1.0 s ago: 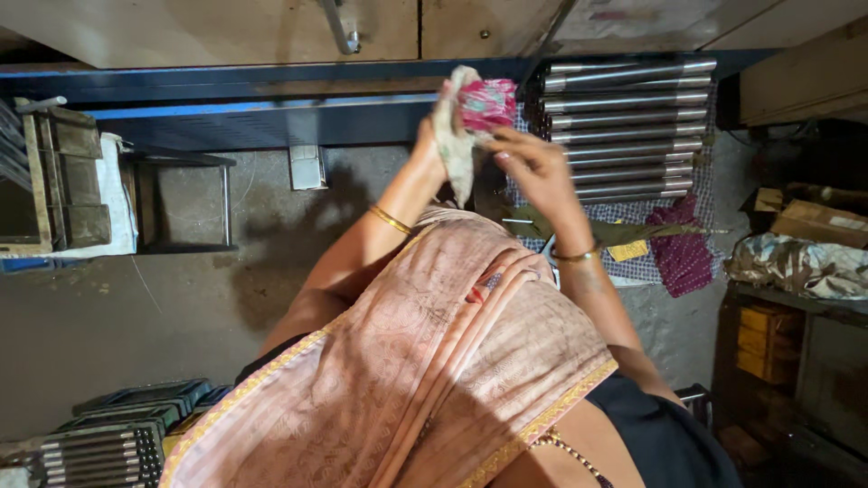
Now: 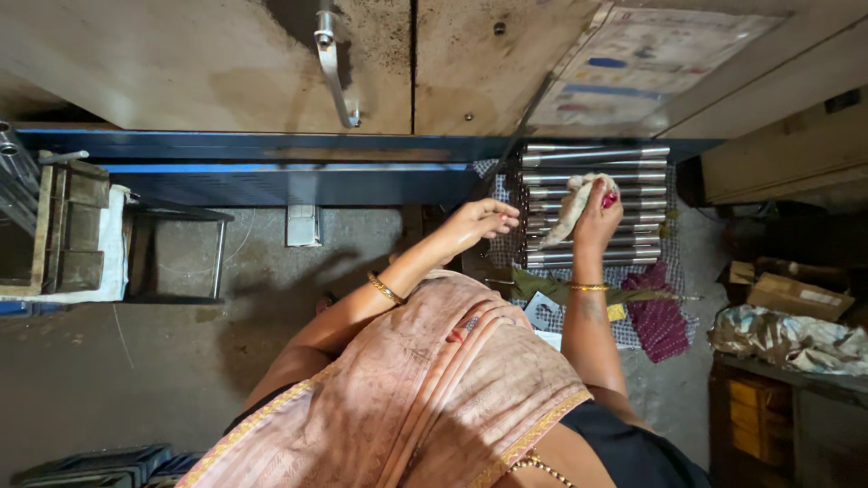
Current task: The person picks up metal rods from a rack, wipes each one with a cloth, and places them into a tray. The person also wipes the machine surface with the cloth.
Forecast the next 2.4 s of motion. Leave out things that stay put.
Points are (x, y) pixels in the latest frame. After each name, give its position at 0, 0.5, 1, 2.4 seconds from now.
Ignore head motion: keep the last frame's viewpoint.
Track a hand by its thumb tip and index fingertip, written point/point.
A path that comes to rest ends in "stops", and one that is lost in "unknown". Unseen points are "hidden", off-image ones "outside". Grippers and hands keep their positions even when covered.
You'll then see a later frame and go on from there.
white and pink cloth rag: (585, 201) (535, 209) (535, 209) hidden
left hand: (504, 218)/(515, 214) (402, 70)/(413, 55) outside outside
right hand: (591, 179)/(590, 183) (525, 117)/(529, 99) outside outside

